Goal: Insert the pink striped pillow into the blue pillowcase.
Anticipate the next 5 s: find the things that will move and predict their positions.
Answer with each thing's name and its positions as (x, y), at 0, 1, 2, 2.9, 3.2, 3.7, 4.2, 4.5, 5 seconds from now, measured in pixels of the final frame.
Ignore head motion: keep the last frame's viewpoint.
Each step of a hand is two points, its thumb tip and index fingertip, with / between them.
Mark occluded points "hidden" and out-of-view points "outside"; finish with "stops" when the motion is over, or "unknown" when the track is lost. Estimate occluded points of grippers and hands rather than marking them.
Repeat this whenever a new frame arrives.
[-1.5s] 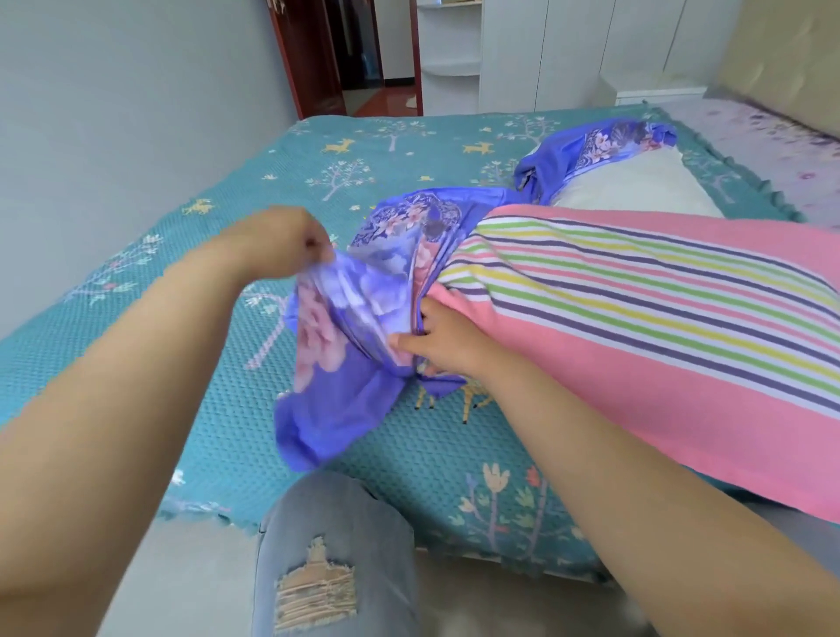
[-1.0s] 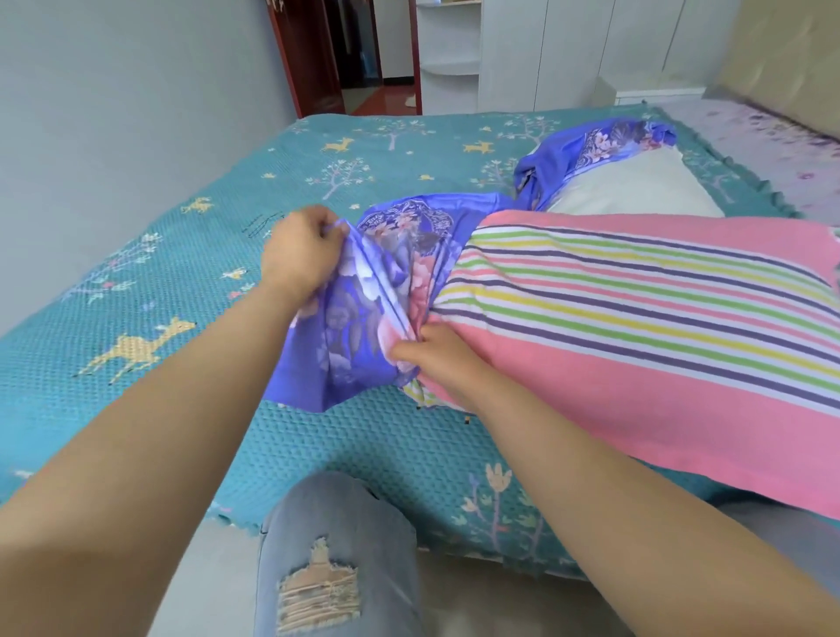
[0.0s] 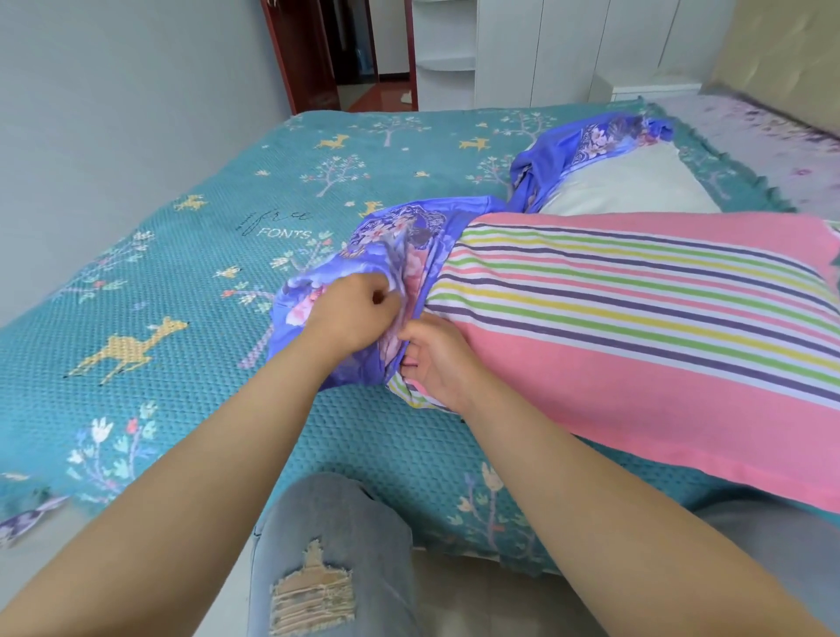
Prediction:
blue floral pillowcase: (387, 269) (378, 275) (430, 348) (465, 364) (468, 377) (473, 339) (469, 365) (466, 389) (465, 411)
pink striped pillow: (643, 328) (651, 330) (715, 275) (754, 342) (771, 342) (761, 336) (763, 363) (782, 364) (817, 370)
left hand: (393, 294)/(374, 312) (354, 295)/(336, 321) (361, 342)/(342, 360) (324, 368)/(314, 371) (480, 295)/(474, 297) (446, 221)/(433, 230) (461, 171)/(455, 193) (500, 177)/(498, 193) (480, 237)/(482, 258)
right hand: (396, 343)/(389, 341) (377, 328)/(387, 324) (517, 358)/(541, 380) (578, 328)/(594, 355) (497, 275)/(523, 282) (596, 232)/(606, 238) (567, 190)/(557, 228) (524, 242)/(577, 260) (553, 232)/(598, 266)

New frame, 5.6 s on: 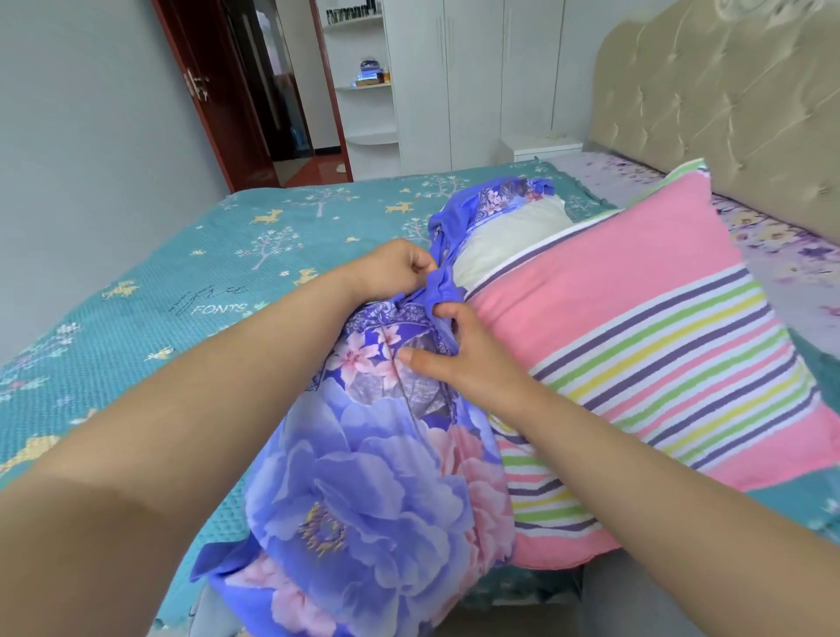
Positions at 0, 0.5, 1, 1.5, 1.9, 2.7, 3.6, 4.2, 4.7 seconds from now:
blue floral pillowcase: (374, 466) (373, 234) (380, 358) (388, 391) (360, 287) (384, 379) (373, 379) (365, 381) (354, 372)
pink striped pillow: (630, 355) (643, 242) (641, 321) (623, 448) (640, 276) (582, 369) (586, 370) (572, 363) (563, 352)
left hand: (411, 282)/(422, 294) (370, 41)/(378, 57) (397, 294)/(381, 309) (378, 397)/(368, 351) (357, 325)/(328, 292) (367, 357)/(356, 387) (297, 389)/(290, 423) (338, 413)/(312, 430) (323, 411)/(310, 424)
right hand: (397, 351)/(432, 306) (447, 158)/(437, 106) (400, 358)/(421, 284) (464, 409)/(472, 363) (458, 290)/(460, 274) (367, 425)/(407, 379) (407, 358)/(411, 362) (388, 349)/(394, 354) (368, 433)/(347, 376)

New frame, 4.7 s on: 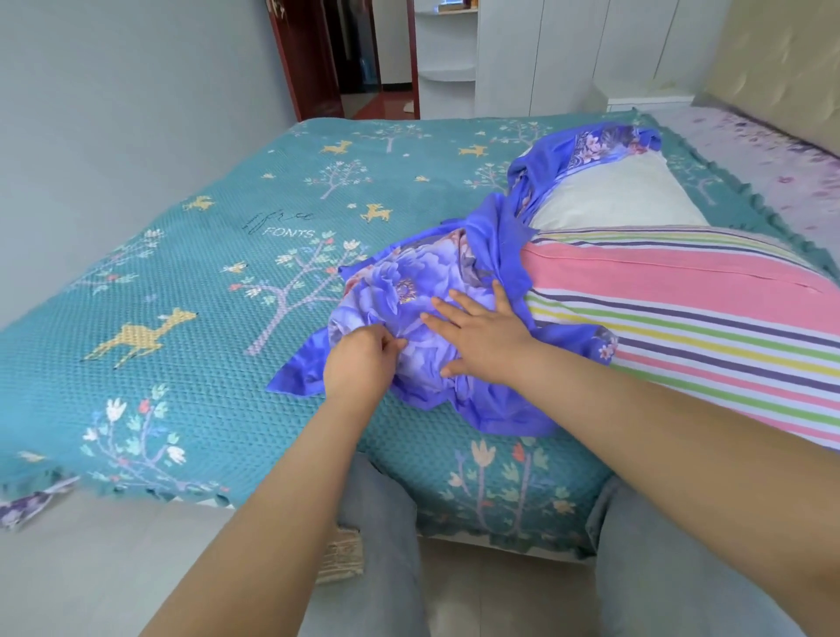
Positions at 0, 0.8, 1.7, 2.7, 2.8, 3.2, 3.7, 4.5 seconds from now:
blue floral pillowcase: (433, 305) (438, 300) (433, 301) (443, 299) (448, 300) (449, 311) (450, 303) (444, 305)
pink striped pillow: (676, 315) (664, 314) (650, 317) (666, 327) (668, 329) (652, 325) (649, 328) (638, 329)
left hand: (398, 339)/(384, 349) (415, 323)/(408, 334) (433, 327)/(431, 340) (468, 310)/(468, 322) (455, 319)/(458, 330) (434, 337)/(414, 330) (457, 326)/(458, 340) (403, 279)/(388, 290)
right hand: (440, 368)/(425, 309) (454, 350)/(449, 319) (437, 350)/(430, 321) (461, 373)/(449, 360) (468, 335)/(458, 335) (461, 297)/(460, 318) (451, 299)/(444, 336) (432, 331)/(441, 293)

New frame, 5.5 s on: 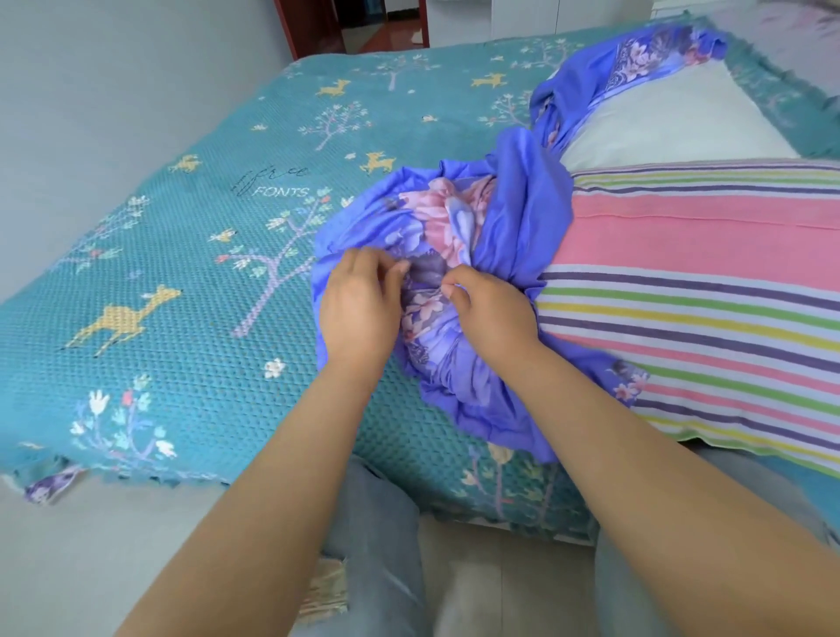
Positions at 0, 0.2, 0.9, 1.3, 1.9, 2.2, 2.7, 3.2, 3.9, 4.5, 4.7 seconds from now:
pink striped pillow: (689, 296) (685, 299) (698, 291) (705, 306) (697, 297) (691, 298) (673, 300) (670, 305) (657, 300) stops
left hand: (402, 267)/(390, 274) (408, 314)/(402, 316) (407, 345)/(411, 356) (373, 261)/(351, 255) (434, 180)/(433, 183) (361, 231)/(355, 222) (357, 359)/(362, 356) (357, 306)/(341, 348) (269, 339)/(283, 344) (272, 363)/(304, 335) (358, 367)/(363, 356)
right hand: (447, 282)/(449, 282) (429, 293)/(441, 294) (434, 334)/(441, 328) (416, 304)/(442, 272) (470, 270)/(472, 275) (398, 330)/(425, 310) (409, 359)/(402, 367) (396, 373)/(406, 374) (384, 332)/(389, 286) (432, 292)/(434, 297) (425, 300)/(429, 292)

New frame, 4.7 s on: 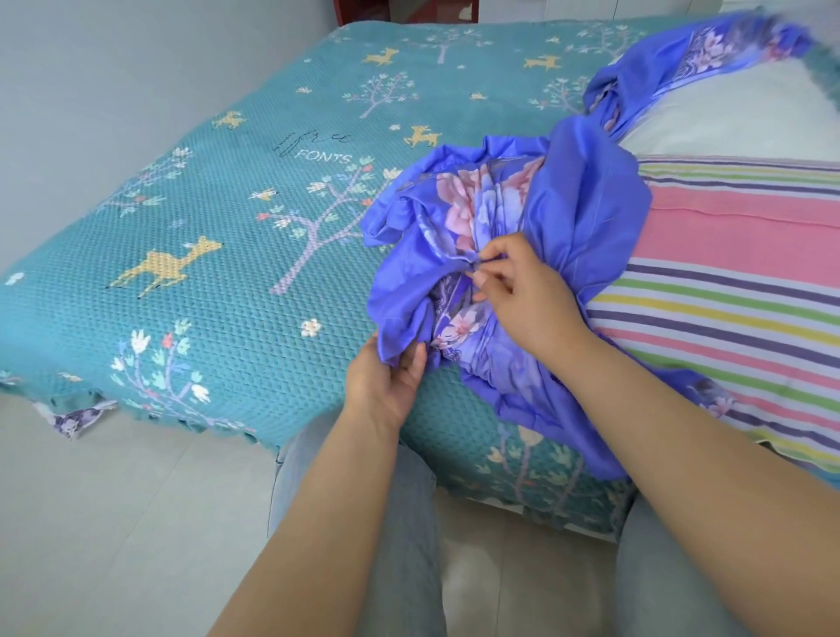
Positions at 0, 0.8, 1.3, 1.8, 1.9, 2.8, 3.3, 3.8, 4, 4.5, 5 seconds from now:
blue floral pillowcase: (499, 243) (507, 262) (548, 208) (497, 60) (493, 97) (435, 247) (427, 248) (448, 237) (447, 229) (452, 267) (466, 276)
pink striped pillow: (728, 299) (743, 291) outside outside outside (629, 254) (645, 292) (689, 262) (708, 262) (655, 341) (648, 360)
left hand: (397, 334)/(404, 324) (408, 323)/(397, 330) (447, 253)/(463, 235) outside (378, 57)/(393, 33) (392, 258)/(393, 274) (372, 257)/(371, 261) (379, 198)/(380, 194) (389, 195)/(373, 189) (406, 212)/(358, 146) (442, 233)/(409, 171)
right hand: (475, 273)/(482, 266) (479, 315)/(497, 316) (518, 305)/(550, 262) (449, 39)/outside (455, 98)/(487, 36) (397, 235)/(375, 231) (421, 255)/(420, 243) (408, 299)/(435, 302) (405, 248)/(418, 260) (438, 100)/(435, 94) (394, 77)/(397, 72)

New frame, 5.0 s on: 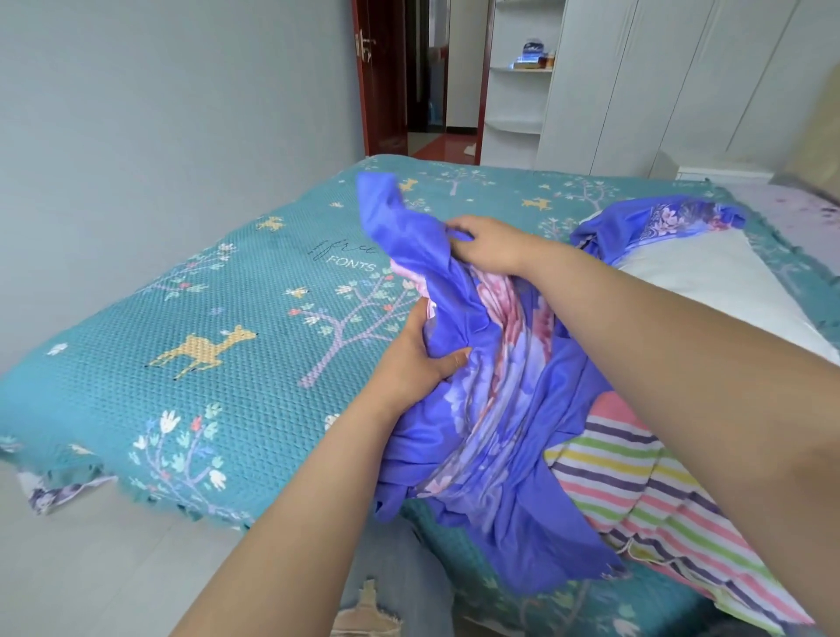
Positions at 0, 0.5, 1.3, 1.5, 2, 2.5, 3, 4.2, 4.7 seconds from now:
blue floral pillowcase: (486, 394) (497, 407) (463, 418) (466, 416) (477, 435) (478, 456) (461, 451) (462, 418) (461, 416)
pink striped pillow: (643, 486) (643, 500) (692, 463) (708, 467) (733, 470) (755, 476) (753, 465) (706, 468) (699, 481)
left hand: (470, 359)/(445, 306) (468, 386)/(439, 328) (383, 303)/(398, 301) (397, 276)/(399, 282) (430, 254)/(439, 266) (456, 244)/(460, 271) (432, 244)/(431, 257) (416, 252)/(415, 255) (400, 215)/(409, 236)
right hand: (440, 239)/(439, 232) (491, 241)/(496, 245) (477, 263)/(479, 280) (488, 238)/(484, 213) (500, 275)/(510, 278) (501, 289)/(485, 292) (494, 278)/(489, 305) (515, 284)/(537, 304) (510, 280)/(540, 296)

